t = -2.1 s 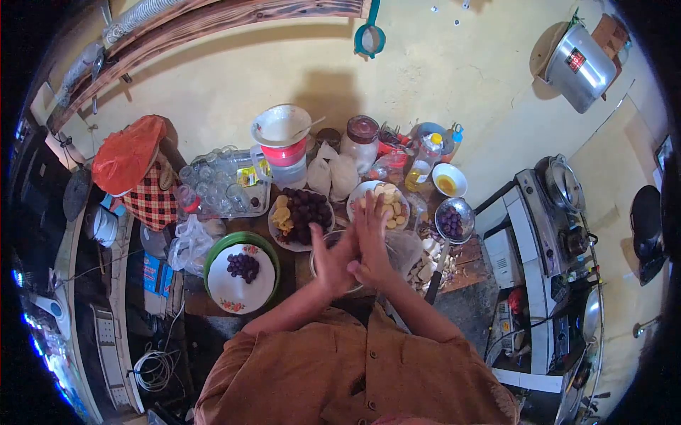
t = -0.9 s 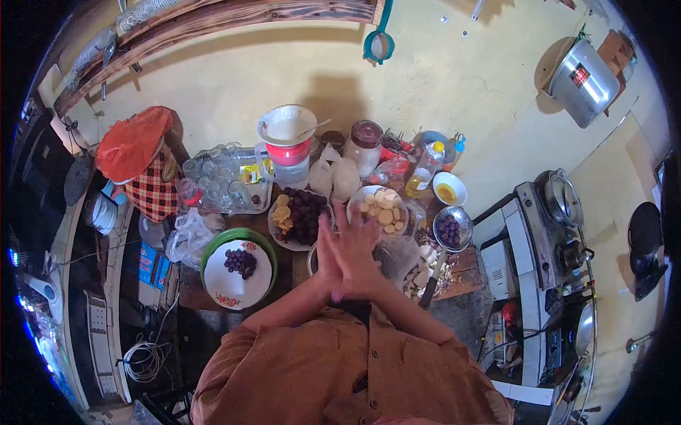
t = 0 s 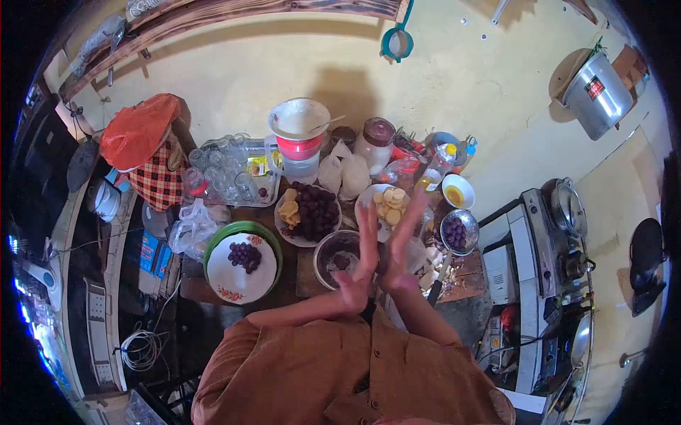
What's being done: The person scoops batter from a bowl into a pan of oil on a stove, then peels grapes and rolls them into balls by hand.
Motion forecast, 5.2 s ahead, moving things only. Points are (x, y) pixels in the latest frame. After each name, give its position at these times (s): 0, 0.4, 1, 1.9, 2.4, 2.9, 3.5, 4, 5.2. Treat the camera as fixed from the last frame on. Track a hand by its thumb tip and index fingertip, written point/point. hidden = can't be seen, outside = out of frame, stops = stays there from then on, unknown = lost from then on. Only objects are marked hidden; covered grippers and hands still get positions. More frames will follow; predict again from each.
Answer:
small purple dough ball: (380, 272) (379, 279) (373, 273) (367, 265) (356, 260) (385, 254) (388, 267) stops
left hand: (333, 276)/(364, 207) (343, 275)/(362, 206) (332, 300)/(362, 211) (338, 222)/(387, 216) (318, 216)/(381, 206) (376, 260)/(381, 244) (376, 275)/(380, 259) (372, 271)/(375, 262) (371, 275)/(374, 268)
right hand: (379, 272)/(425, 196) (375, 258)/(434, 212) (425, 280)/(424, 211) (403, 302)/(432, 186) (370, 268)/(365, 251) (388, 265)/(392, 244) (382, 275)/(392, 255) (379, 278)/(388, 257) (382, 278)/(390, 266)

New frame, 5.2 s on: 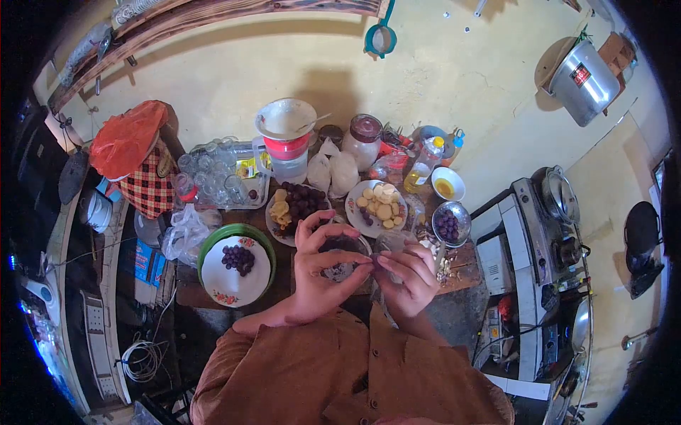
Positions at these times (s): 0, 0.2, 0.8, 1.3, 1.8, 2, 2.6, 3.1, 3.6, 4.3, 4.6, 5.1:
small purple dough ball: (377, 260) (372, 261) (380, 256) (374, 256) (374, 257) (375, 259) (378, 258) (374, 258) (380, 260) (384, 263) (388, 260) (391, 260)
left hand: (364, 268)/(366, 261) (360, 264)/(361, 252) (353, 256)/(353, 241) (360, 262)/(363, 251) (357, 262)/(359, 250) (361, 265)/(364, 255) (363, 262)/(368, 254) (366, 265)/(366, 252) (369, 267)/(369, 255) (370, 267)/(375, 259) (372, 268)/(377, 259) (371, 266)/(373, 255)
right hand: (375, 271)/(383, 258) (370, 270)/(381, 258) (377, 261)/(380, 246) (374, 264)/(376, 250) (373, 268)/(378, 246) (373, 271)/(379, 247) (375, 269)/(380, 248) (376, 269)/(380, 255) (381, 271)/(386, 257) (383, 272)/(391, 258) (388, 270)/(398, 254) (385, 272)/(400, 255)

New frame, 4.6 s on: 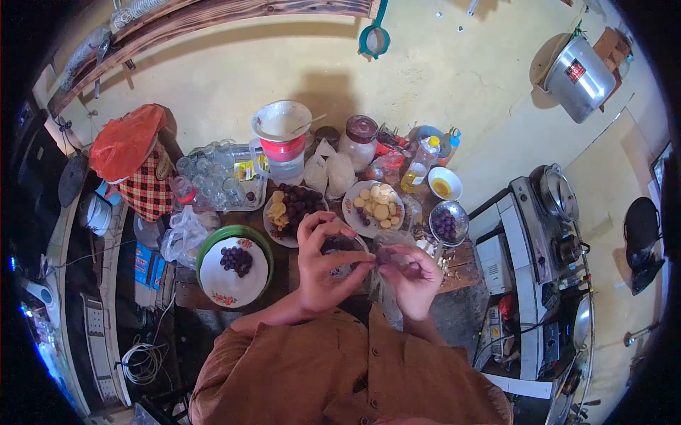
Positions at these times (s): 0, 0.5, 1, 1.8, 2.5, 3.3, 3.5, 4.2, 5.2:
small purple dough ball: (382, 257) (385, 257) (380, 261) (373, 258) hidden hidden (370, 249) (407, 255) hidden
left hand: (365, 265)/(370, 256) (365, 262)/(366, 251) (366, 268)/(370, 257) (373, 265)/(368, 246) (324, 215)/(377, 216) (328, 218)/(381, 216) (323, 233)/(374, 193) (352, 286)/(398, 169) (344, 184)/(405, 192)
right hand: (382, 267)/(392, 251) (379, 269)/(394, 252) (377, 270)/(391, 259) (382, 268)/(398, 251) (340, 250)/(359, 201) (334, 269)/(360, 203) (374, 281)/(399, 198) (444, 313)/(462, 194) (340, 275)/(335, 204)

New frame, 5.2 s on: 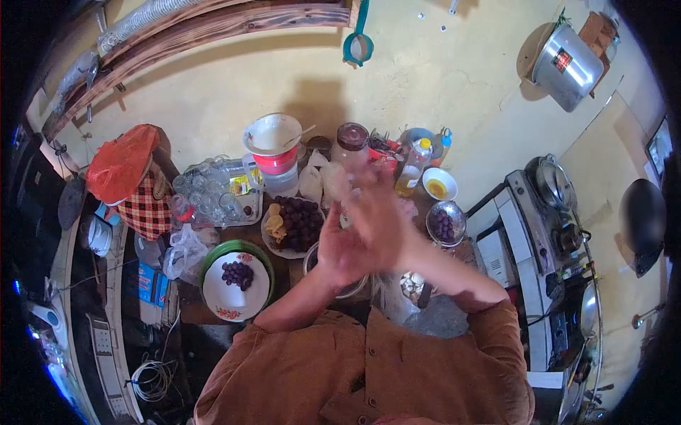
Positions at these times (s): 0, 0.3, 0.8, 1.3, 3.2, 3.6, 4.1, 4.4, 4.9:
left hand: (335, 196)/(396, 199) (320, 200)/(381, 194) (304, 201)/(375, 191) (285, 211)/(331, 178) (315, 205)/(376, 196) (321, 208)/(389, 209) (320, 213)/(383, 209) (310, 218)/(370, 204) (328, 227)/(381, 209)
right hand: (336, 285)/(326, 217) (335, 270)/(335, 208) (343, 268)/(339, 211) (333, 328)/(305, 224) (335, 267)/(356, 209) (340, 276)/(341, 210) (345, 268)/(365, 193) (357, 321)/(355, 214) (349, 298)/(370, 213)

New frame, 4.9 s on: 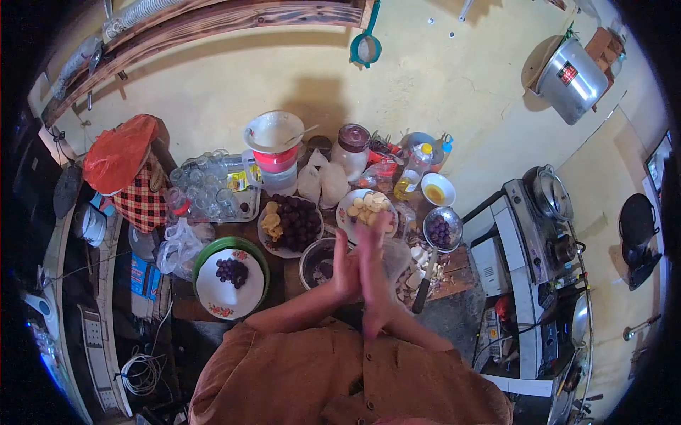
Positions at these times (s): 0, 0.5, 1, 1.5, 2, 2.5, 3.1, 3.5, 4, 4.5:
small purple dough ball: hidden (381, 254) (384, 252) (387, 250) hidden hidden (358, 251) (356, 251) (353, 251) (349, 250)
left hand: (330, 230)/(382, 213) (325, 232)/(376, 207) (334, 226)/(380, 213) (342, 221)/(400, 225) (331, 214)/(396, 220) (332, 234)/(389, 216) (323, 214)/(384, 218) (324, 228)/(378, 213) (328, 223)/(374, 211) (320, 210)/(376, 209)
right hand: (349, 303)/(373, 218) (408, 233)/(391, 213) (370, 304)/(370, 237) (357, 269)/(386, 205) (354, 235)/(400, 209) (372, 258)/(395, 201) (357, 231)/(398, 199) (350, 261)/(384, 203) (342, 309)/(365, 222) (367, 264)/(388, 213)

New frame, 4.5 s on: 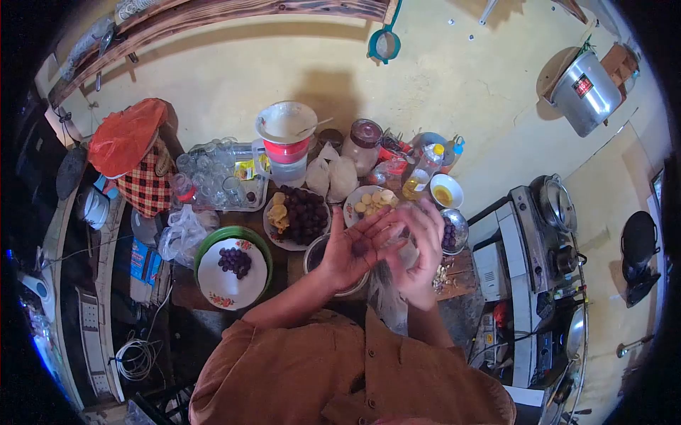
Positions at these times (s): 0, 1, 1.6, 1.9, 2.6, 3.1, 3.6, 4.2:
small purple dough ball: (360, 248) (394, 263) (394, 268) (397, 277) (398, 291) (435, 288) (443, 290) (378, 271)
left hand: (332, 205)/(389, 207) (385, 270)/(387, 254) (388, 277)/(385, 264) (386, 283)/(386, 273) (386, 292)/(390, 286) (423, 294)/(428, 286) (433, 299)/(435, 290) (364, 281)/(367, 268)
right hand: (379, 263)/(404, 213) (388, 272)/(397, 254) (388, 279)/(403, 263) (392, 283)/(407, 272) (396, 296)/(409, 284) (430, 294)/(446, 281) (442, 300)/(457, 280) (381, 282)/(386, 256)

